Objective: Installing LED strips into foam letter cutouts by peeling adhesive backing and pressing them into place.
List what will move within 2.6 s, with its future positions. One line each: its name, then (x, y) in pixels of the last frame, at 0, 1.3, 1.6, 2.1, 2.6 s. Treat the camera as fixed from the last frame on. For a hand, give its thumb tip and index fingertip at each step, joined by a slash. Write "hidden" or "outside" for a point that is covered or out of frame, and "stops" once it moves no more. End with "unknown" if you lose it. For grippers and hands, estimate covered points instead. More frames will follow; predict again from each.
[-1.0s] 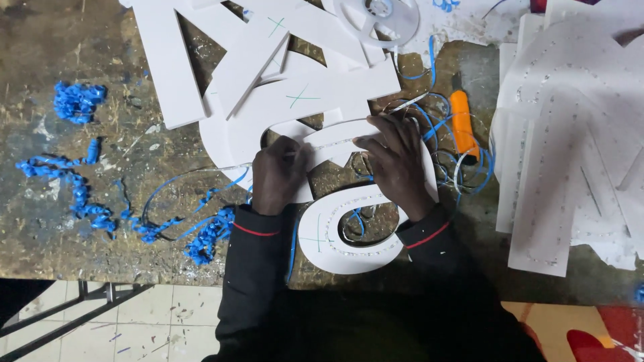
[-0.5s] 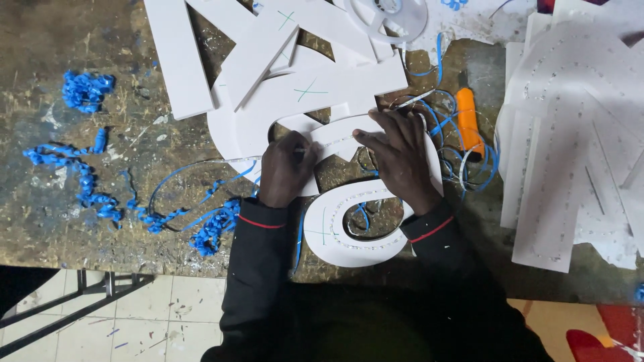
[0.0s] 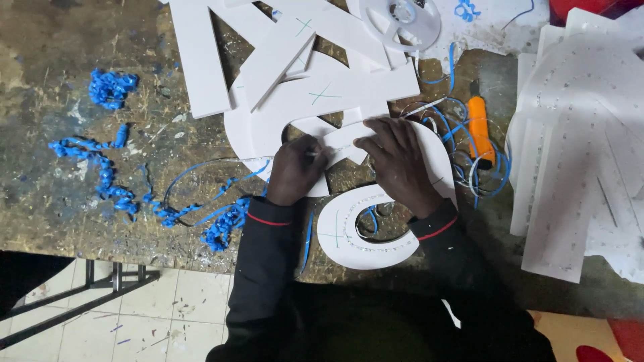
thin LED strip with blue backing: (322, 153) (332, 155) (348, 157) (335, 164) (338, 155)
left hand: (329, 150)/(321, 153) (328, 166)/(336, 154) (344, 174)/(338, 156) (334, 168)/(332, 164) (339, 152)/(330, 151)
right hand: (371, 152)/(356, 143) (365, 150)/(349, 151) (377, 156)/(359, 158) (372, 163)/(350, 160) (379, 167)/(351, 164)

